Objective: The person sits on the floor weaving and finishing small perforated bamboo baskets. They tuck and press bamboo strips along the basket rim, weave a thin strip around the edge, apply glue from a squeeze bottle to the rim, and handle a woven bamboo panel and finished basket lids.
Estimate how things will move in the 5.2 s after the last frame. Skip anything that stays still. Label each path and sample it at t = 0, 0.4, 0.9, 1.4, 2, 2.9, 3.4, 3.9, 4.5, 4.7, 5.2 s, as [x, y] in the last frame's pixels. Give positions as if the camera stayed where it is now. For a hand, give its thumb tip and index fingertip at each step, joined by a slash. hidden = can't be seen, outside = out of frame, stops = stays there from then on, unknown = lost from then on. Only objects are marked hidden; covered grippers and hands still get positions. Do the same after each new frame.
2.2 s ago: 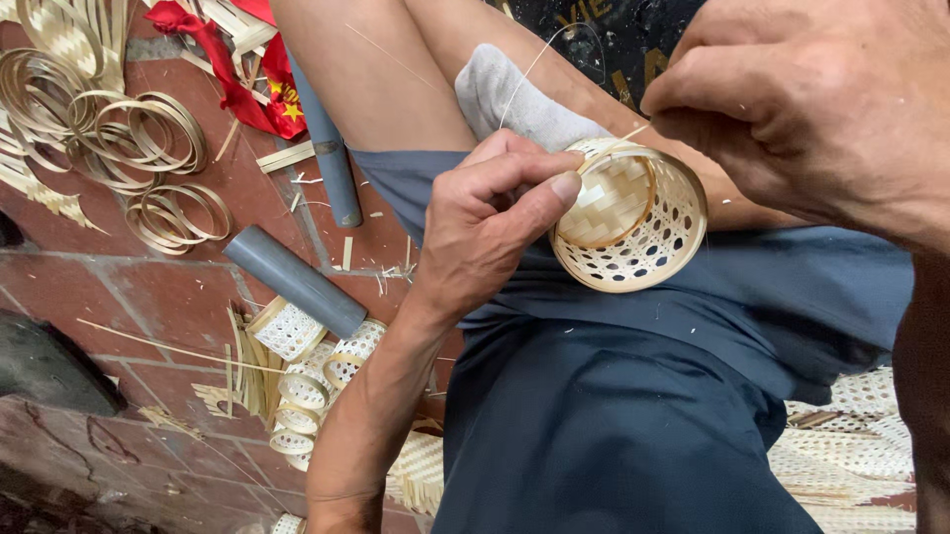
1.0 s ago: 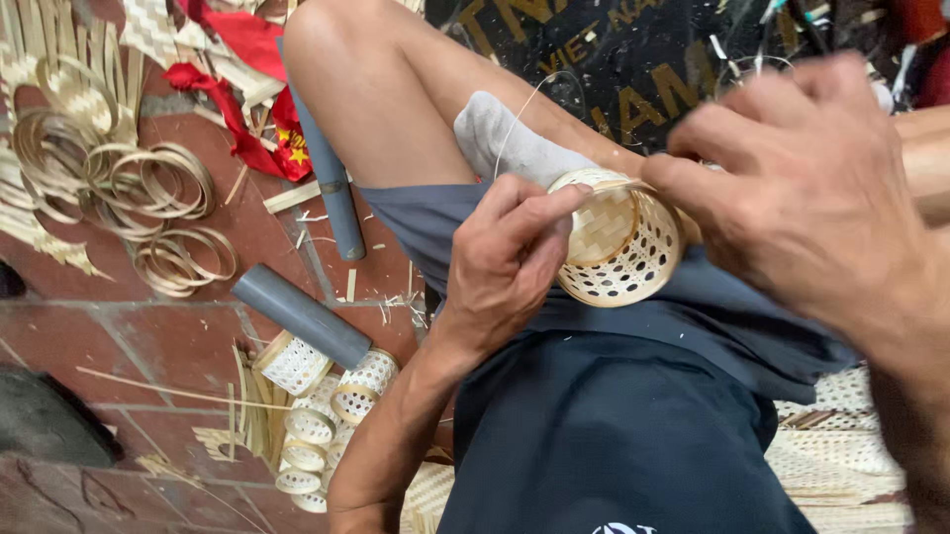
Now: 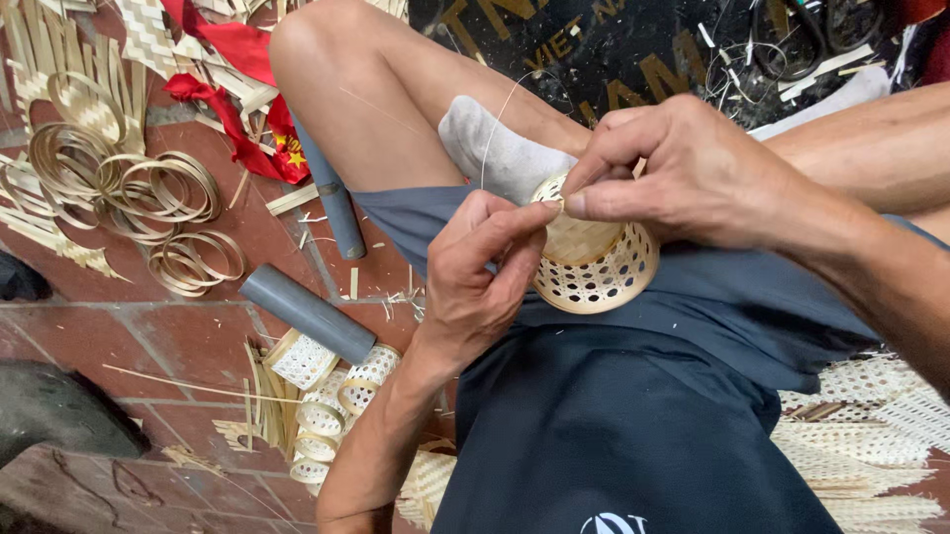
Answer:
small perforated bamboo basket: [594, 249] [596, 253] [578, 246] [630, 124] [633, 52] [616, 36] [626, 54] [631, 60] [622, 47] [620, 50] [617, 70]
thin bamboo binding strip: [561, 202] [563, 208] [497, 134] [571, 65] outside hidden hidden hidden hidden hidden hidden
left hand: [535, 235]/[550, 204] [543, 234]/[554, 205] [526, 236]/[551, 193] [605, 78]/[611, 44] [622, 2]/outside outside [604, 16]/[596, 13] outside/[590, 3] outside outside [606, 17]/[587, 17]
right hand: [581, 209]/[570, 198] [575, 209]/[582, 201] [590, 195]/[597, 189] [666, 65]/[679, 43] outside outside outside unknown

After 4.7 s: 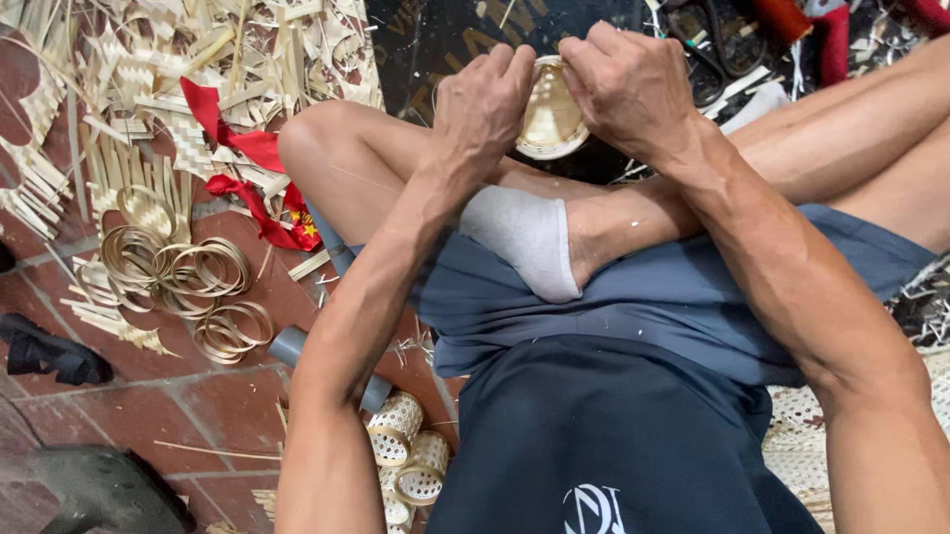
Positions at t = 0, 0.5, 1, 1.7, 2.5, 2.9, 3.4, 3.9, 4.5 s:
small perforated bamboo basket: [551, 108] [554, 123] [556, 124] [564, 119] [585, 140] [583, 144] [577, 143] [576, 115] [578, 115]
left hand: [540, 68]/[524, 66] [538, 86]/[523, 88] [540, 84]/[523, 89] [547, 89]/[530, 72] [569, 104]/[550, 108] [562, 104]/[545, 109] [551, 105]/[539, 94] [529, 117]/[529, 90] [525, 118]/[533, 83]
right hand: [559, 57]/[561, 48] [570, 82]/[568, 77] [560, 81]/[591, 84] [581, 106]/[588, 72] [608, 96]/[629, 105] [603, 96]/[617, 100] [624, 91]/[623, 78] [637, 85]/[632, 69] [632, 102]/[627, 85]

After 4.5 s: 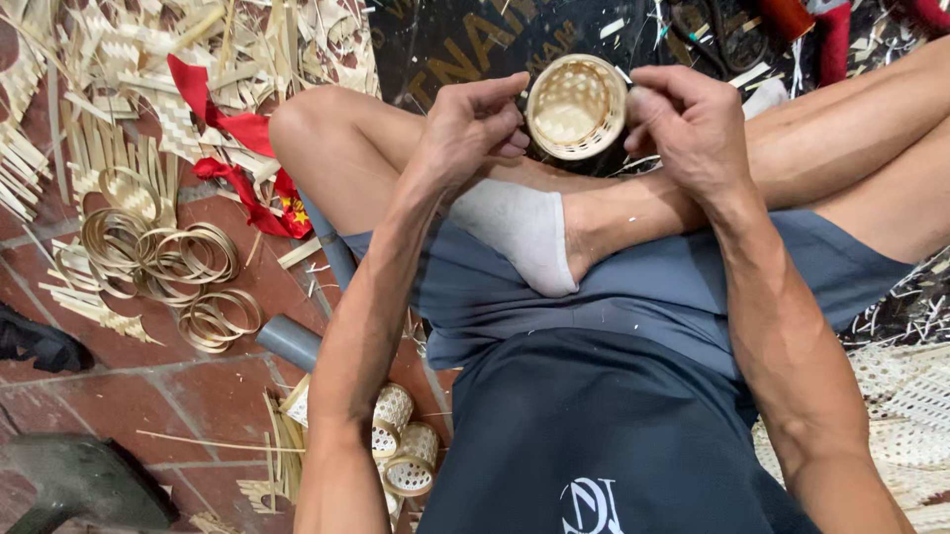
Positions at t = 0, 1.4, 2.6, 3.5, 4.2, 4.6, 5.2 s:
small perforated bamboo basket: [576, 108] [577, 228] [584, 212] [566, 214] [589, 229] [573, 235] [591, 239]
thin bamboo binding strip: [623, 77] hidden hidden hidden hidden [562, 403] [601, 390]
left hand: [522, 110]/[531, 74] [571, 278]/[562, 167] [603, 274]/[562, 152] [581, 290]/[541, 159] [593, 237]/[516, 202] [567, 259]/[543, 283] [595, 262]/[571, 252]
right hand: [630, 97]/[625, 80] [579, 280]/[576, 256] [626, 245]/[612, 213] [600, 267]/[592, 218] [630, 302]/[657, 164] [671, 280]/[661, 208] [689, 262]/[669, 194]

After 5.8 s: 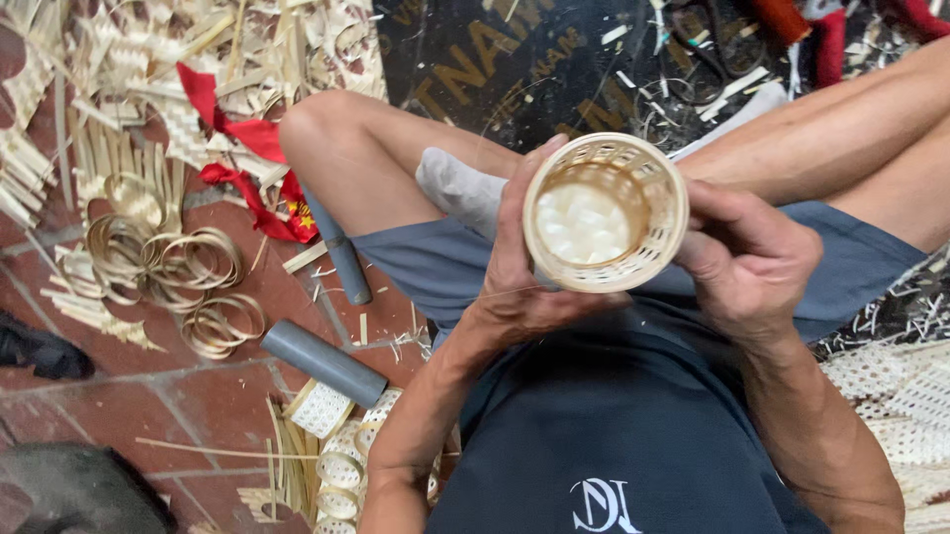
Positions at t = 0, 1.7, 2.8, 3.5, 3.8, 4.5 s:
small perforated bamboo basket: [603, 212] [633, 93] [584, 114] [564, 137] [574, 149] [621, 205]
glue squeeze bottle with red nozzle: hidden hidden [933, 126] [876, 127] [868, 157] [866, 162]
thin bamboo binding strip: hidden hidden [619, 296] [601, 316] [581, 325] [578, 377]
left hand: [627, 299]/[535, 158] [694, 178]/[576, 7] [648, 163]/[467, 68] [633, 191]/[455, 100] [649, 215]/[469, 99] [660, 262]/[535, 140]

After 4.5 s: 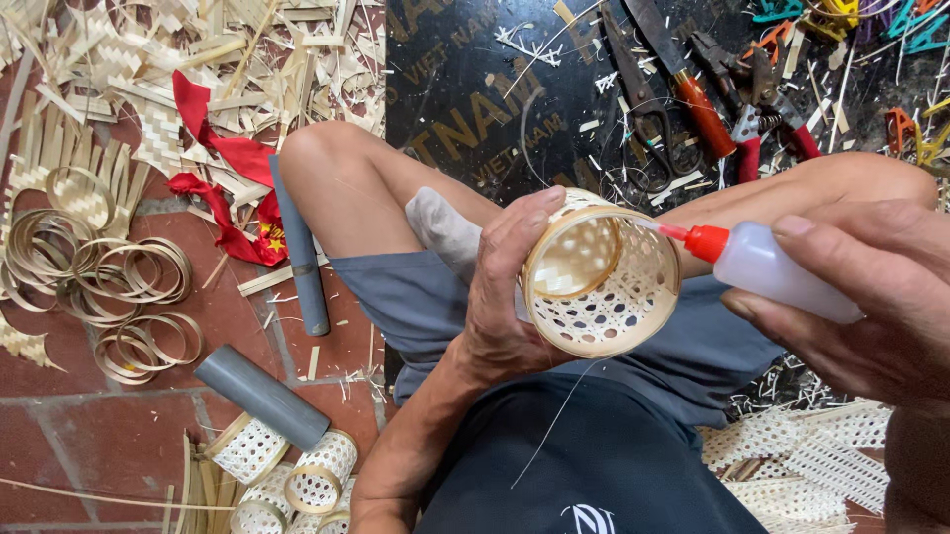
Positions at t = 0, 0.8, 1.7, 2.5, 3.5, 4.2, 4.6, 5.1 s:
small perforated bamboo basket: [600, 276] [606, 283] [619, 265] [593, 230] [589, 234] [582, 232] [557, 237] [582, 279]
glue squeeze bottle with red nozzle: [772, 267] [782, 268] [700, 312] [729, 341] [715, 350] [755, 334] [749, 293] [764, 330]
thin bamboo binding strip: [555, 420] [551, 424] [593, 408] [550, 377] [552, 393] hidden hidden [514, 415]
left hand: [622, 325]/[542, 217] [628, 336]/[549, 219] [631, 331]/[567, 203] [626, 298]/[528, 174] [609, 273]/[515, 180] [597, 322]/[525, 180] [525, 289]/[533, 203] [597, 365]/[536, 209]
right hand: [744, 284]/[787, 208] [756, 303]/[797, 225] [682, 340]/[702, 264] [706, 373]/[725, 288] [698, 382]/[717, 309] [735, 370]/[746, 296] [751, 335]/[776, 271] [760, 289]/[730, 260]

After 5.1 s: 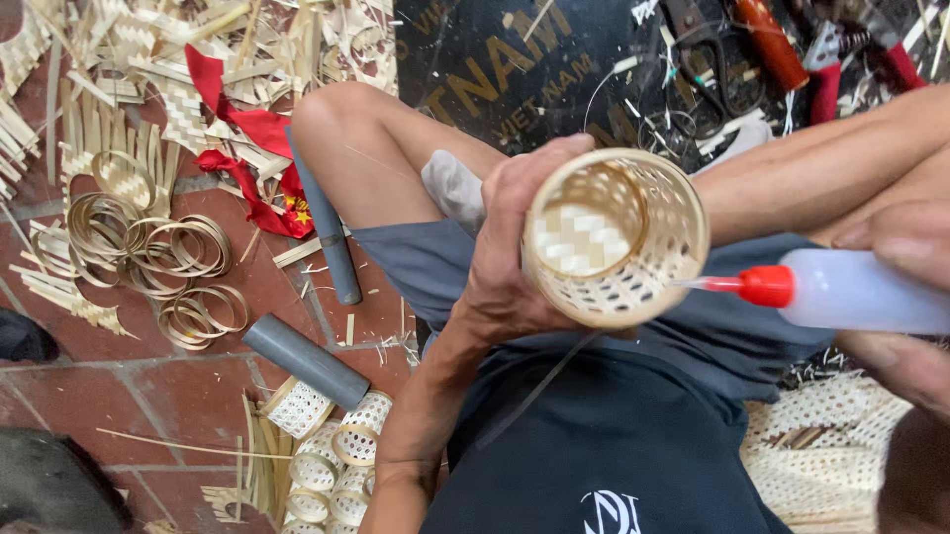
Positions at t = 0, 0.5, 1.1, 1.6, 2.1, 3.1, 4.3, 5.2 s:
small perforated bamboo basket: [615, 237] [595, 359] [632, 344] [646, 299] [642, 300] [604, 307] [550, 163] [530, 178]
glue squeeze bottle with red nozzle: [846, 291] hidden hidden [664, 323] [656, 319] hidden [690, 262] [680, 182]
thin bamboo binding strip: [537, 389] [508, 452] [585, 484] [615, 472] [610, 476] [538, 473] hidden hidden
left hand: [633, 334]/[557, 158] [575, 465]/[612, 258] [632, 445]/[657, 257] [627, 310]/[594, 268] [621, 314]/[587, 263] [642, 337]/[595, 234] [445, 189]/[550, 143] [447, 207]/[524, 150]
right hand: [843, 241]/[805, 206] [703, 390]/[684, 321] [699, 375]/[688, 325] [707, 414]/[668, 327] [687, 388]/[662, 308] [686, 380]/[674, 309] [711, 307]/[719, 222] [669, 213]/[722, 165]

